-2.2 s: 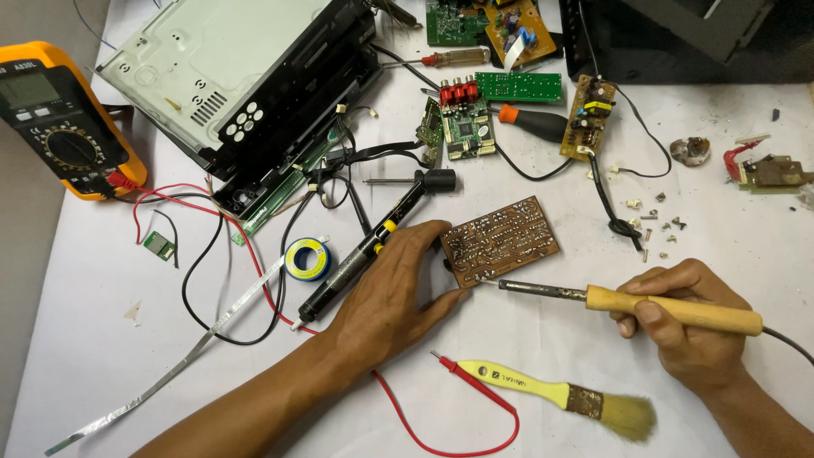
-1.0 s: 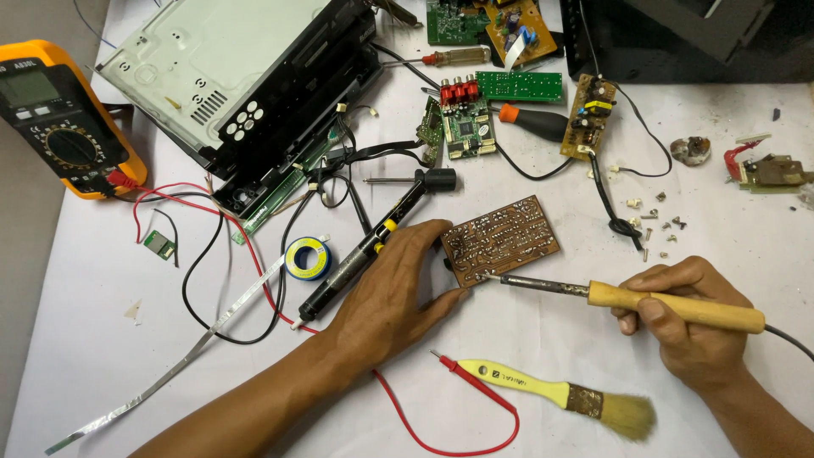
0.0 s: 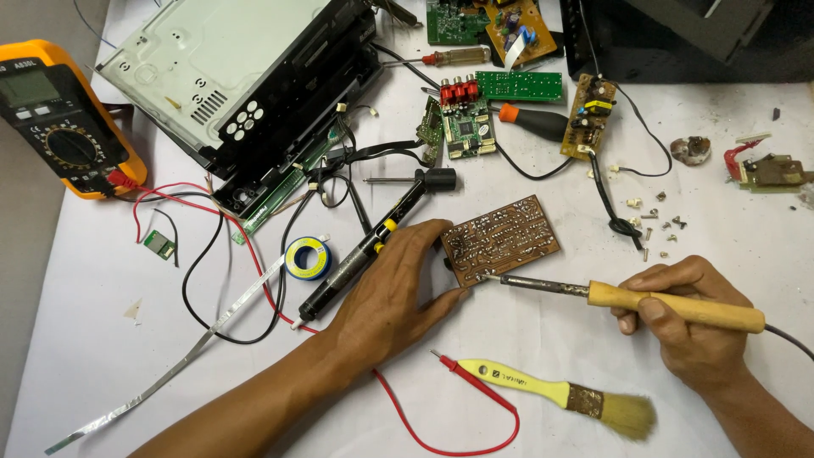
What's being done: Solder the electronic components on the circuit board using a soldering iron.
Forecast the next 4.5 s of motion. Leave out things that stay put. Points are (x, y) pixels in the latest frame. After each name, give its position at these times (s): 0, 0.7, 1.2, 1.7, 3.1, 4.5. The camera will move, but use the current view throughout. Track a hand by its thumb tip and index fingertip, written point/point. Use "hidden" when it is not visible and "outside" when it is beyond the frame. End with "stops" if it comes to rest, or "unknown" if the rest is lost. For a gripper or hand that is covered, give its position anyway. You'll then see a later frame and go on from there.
soldering iron with wooden handle: (623, 299) (623, 299) (625, 301) (626, 288) (596, 296) (601, 307)
left hand: (463, 291)/(449, 226) (464, 291)/(449, 226) (461, 289)/(448, 225) (449, 278)/(447, 211) (445, 269)/(442, 207) (443, 271)/(441, 207)
right hand: (644, 296)/(644, 288) (644, 298)/(643, 289) (646, 296)/(648, 291) (648, 292)/(648, 276) (608, 299)/(619, 288) (609, 310)/(624, 297)

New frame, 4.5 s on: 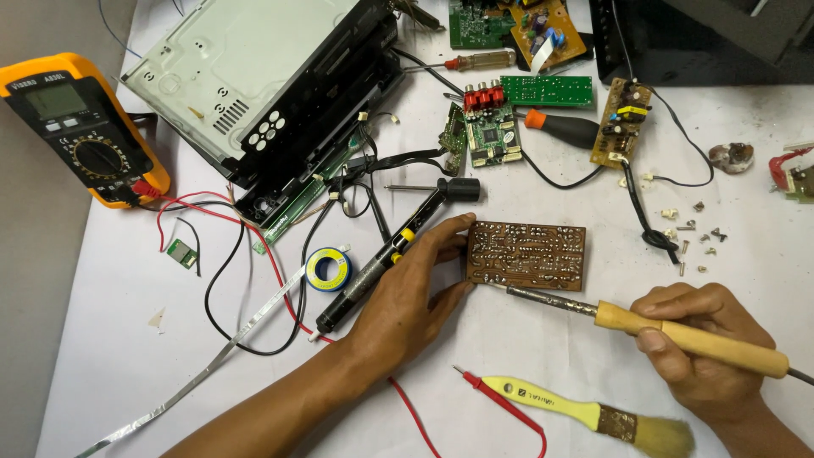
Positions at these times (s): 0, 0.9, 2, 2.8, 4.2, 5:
soldering iron with wooden handle: (633, 324) (634, 324) (635, 320) (638, 318) (771, 248) (685, 296)
left hand: (467, 285)/(467, 221) (470, 284)/(467, 221) (468, 285)/(467, 220) (468, 285)/(468, 220) (488, 304)/(468, 230) (482, 301)/(469, 228)
right hand: (643, 328)/(658, 314) (643, 328)/(660, 314) (643, 323)/(662, 311) (648, 320)/(665, 307) outside/(804, 254) (718, 297)/(718, 295)

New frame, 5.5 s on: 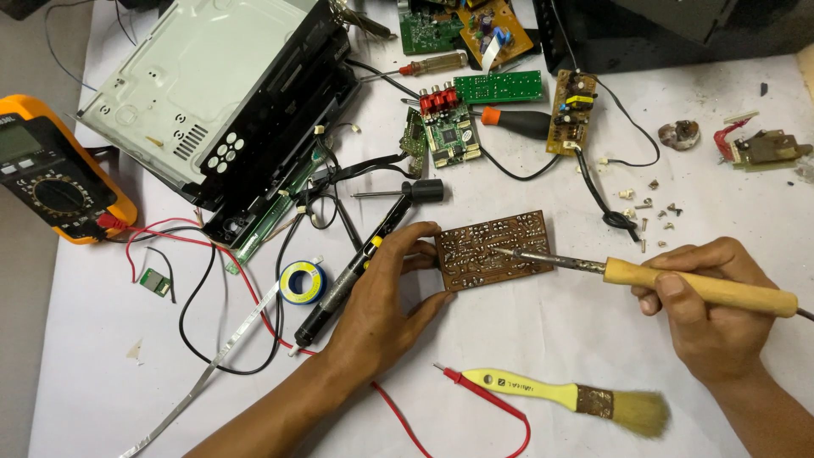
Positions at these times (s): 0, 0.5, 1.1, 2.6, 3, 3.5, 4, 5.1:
soldering iron with wooden handle: (641, 276) (634, 283) (631, 284) (632, 284) (634, 284) (633, 286) (632, 285) (671, 260)
right hand: (666, 268)/(669, 268) (653, 278)/(665, 275) (646, 282)/(658, 274) (651, 281)/(661, 276) (651, 281)/(661, 273) (650, 283)/(662, 277) (653, 281)/(660, 274) (700, 243)/(696, 251)

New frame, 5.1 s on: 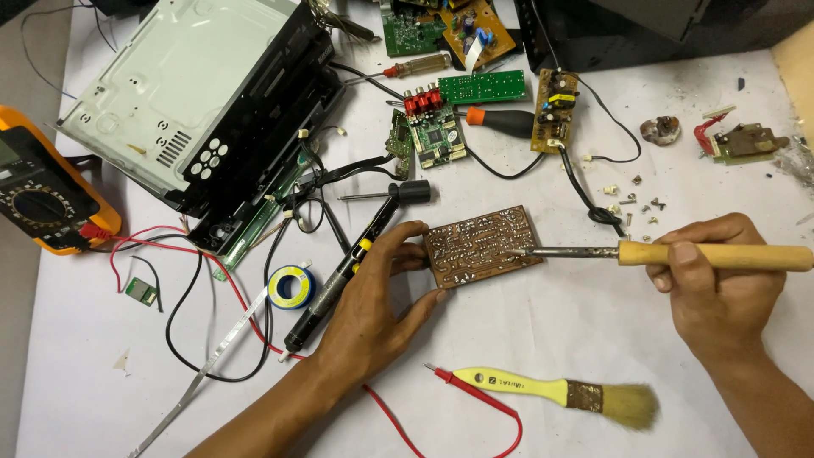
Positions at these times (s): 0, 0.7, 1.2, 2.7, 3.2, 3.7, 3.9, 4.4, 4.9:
soldering iron with wooden handle: (655, 254) (646, 256) (644, 257) (687, 237) outside (800, 166) (792, 165) (788, 166) (785, 167)
right hand: (682, 237)/(679, 244) (670, 240)/(671, 244) (667, 241)/(668, 246) (719, 221)/(710, 234) outside outside (806, 158)/outside (802, 158)/outside (801, 157)/outside

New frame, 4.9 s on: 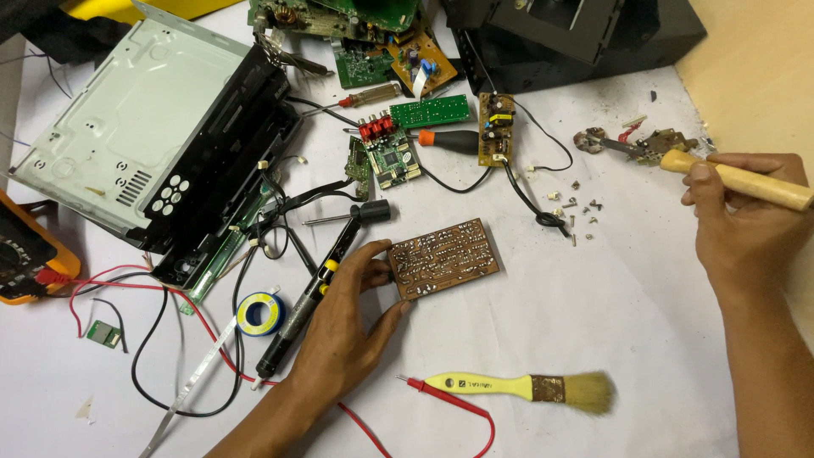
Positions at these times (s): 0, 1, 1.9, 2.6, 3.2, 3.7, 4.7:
soldering iron with wooden handle: (691, 165) (652, 223) (593, 261) stops
right hand: (701, 156)/(723, 164) (700, 213)/(689, 218) (609, 246)/(616, 248) (608, 248)/(614, 249) (613, 247)/(622, 247) (610, 248)/(621, 248) (607, 252)/(616, 251)

